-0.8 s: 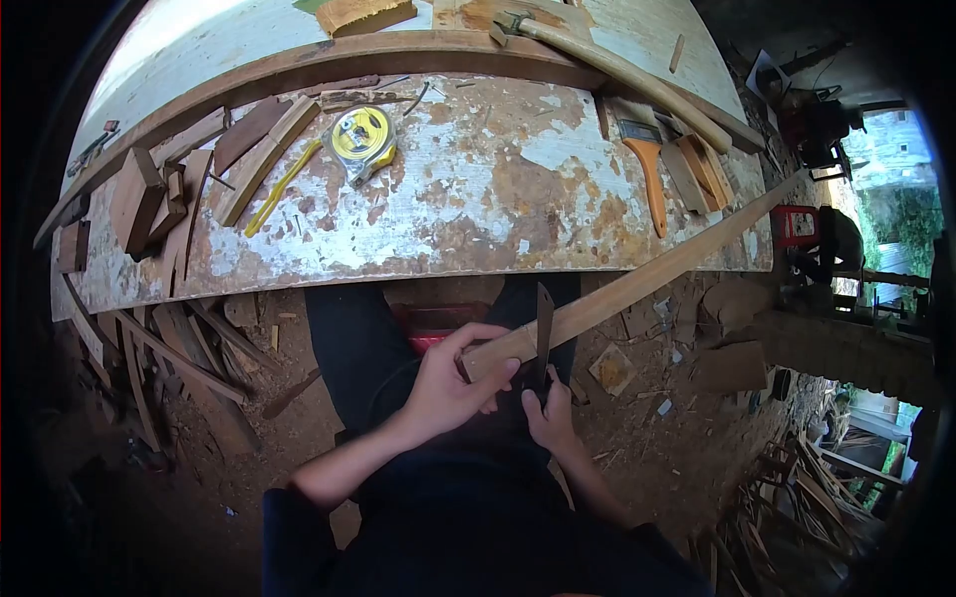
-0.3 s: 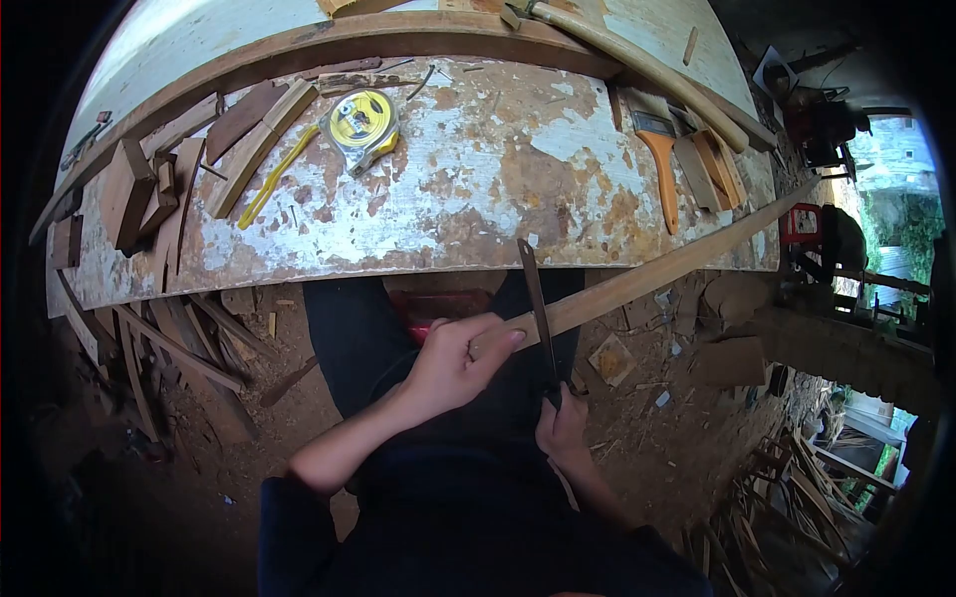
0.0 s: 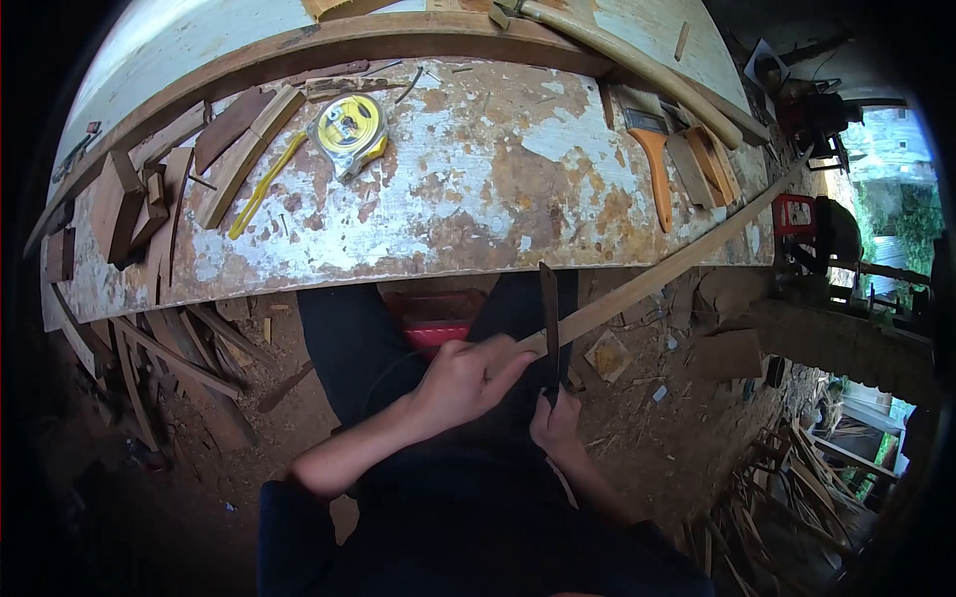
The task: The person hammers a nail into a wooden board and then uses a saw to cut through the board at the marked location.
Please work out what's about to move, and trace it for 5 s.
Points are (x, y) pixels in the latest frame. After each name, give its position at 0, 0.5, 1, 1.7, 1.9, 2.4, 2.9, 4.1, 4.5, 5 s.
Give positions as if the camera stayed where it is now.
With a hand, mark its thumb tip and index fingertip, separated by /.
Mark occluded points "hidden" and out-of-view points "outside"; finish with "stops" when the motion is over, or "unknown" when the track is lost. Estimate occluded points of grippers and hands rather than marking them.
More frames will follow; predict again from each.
long thin wooden strip: (654, 278) (656, 280) (661, 277) (658, 254) (656, 262) (661, 264) (660, 261) (656, 249) stops
hand saw with black handle: (553, 352) (556, 339) (552, 339) (538, 343) (542, 340) (537, 322) (533, 305) (527, 333) (529, 319) (535, 305)
left hand: (528, 360)/(515, 361) (532, 375)/(515, 372) (532, 367)/(513, 363) (526, 343)/(508, 342) (528, 350)/(514, 347) (528, 354)/(511, 352) (525, 358)/(507, 357) (516, 342)/(495, 342) (516, 347)/(495, 345) (518, 354)/(496, 352)
right hand: (534, 398)/(542, 377) (537, 388)/(543, 370) (537, 368)/(541, 356) (525, 365)/(531, 352) (526, 365)/(531, 352) (523, 365)/(528, 352) (523, 362)/(526, 350) (519, 346)/(520, 335) (512, 344)/(514, 335) (511, 343)/(512, 329)

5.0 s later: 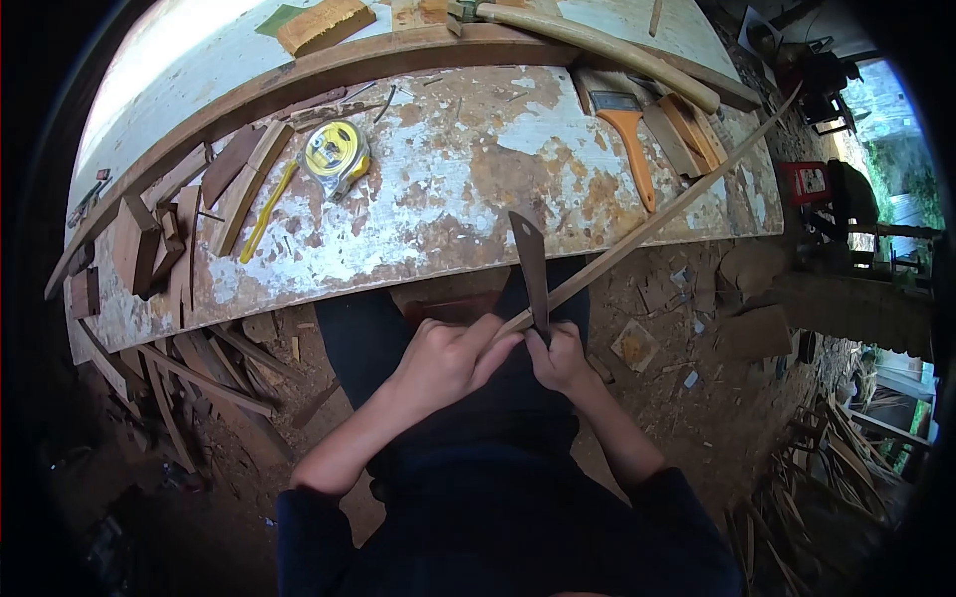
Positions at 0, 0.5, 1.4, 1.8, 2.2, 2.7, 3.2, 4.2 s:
long thin wooden strip: (639, 234) (627, 241) (643, 241) (650, 241) (626, 234) (640, 240) (645, 229) (673, 232)
hand saw with black handle: (538, 298) (522, 298) (497, 308) (483, 297) (489, 308) (502, 301) (602, 270) (510, 149)
left hand: (514, 346)/(493, 345) (504, 328)/(497, 327) (511, 342)/(491, 340) (510, 329)/(488, 328) (492, 319)/(481, 322) (509, 332)/(498, 335) (503, 318)/(493, 329) (493, 336)/(468, 341)
right hand: (516, 337)/(518, 324) (522, 336)/(524, 328) (523, 343)/(525, 325) (527, 340)/(530, 319) (520, 337)/(522, 319) (521, 338)/(520, 330) (563, 326)/(560, 337) (546, 314)/(572, 275)

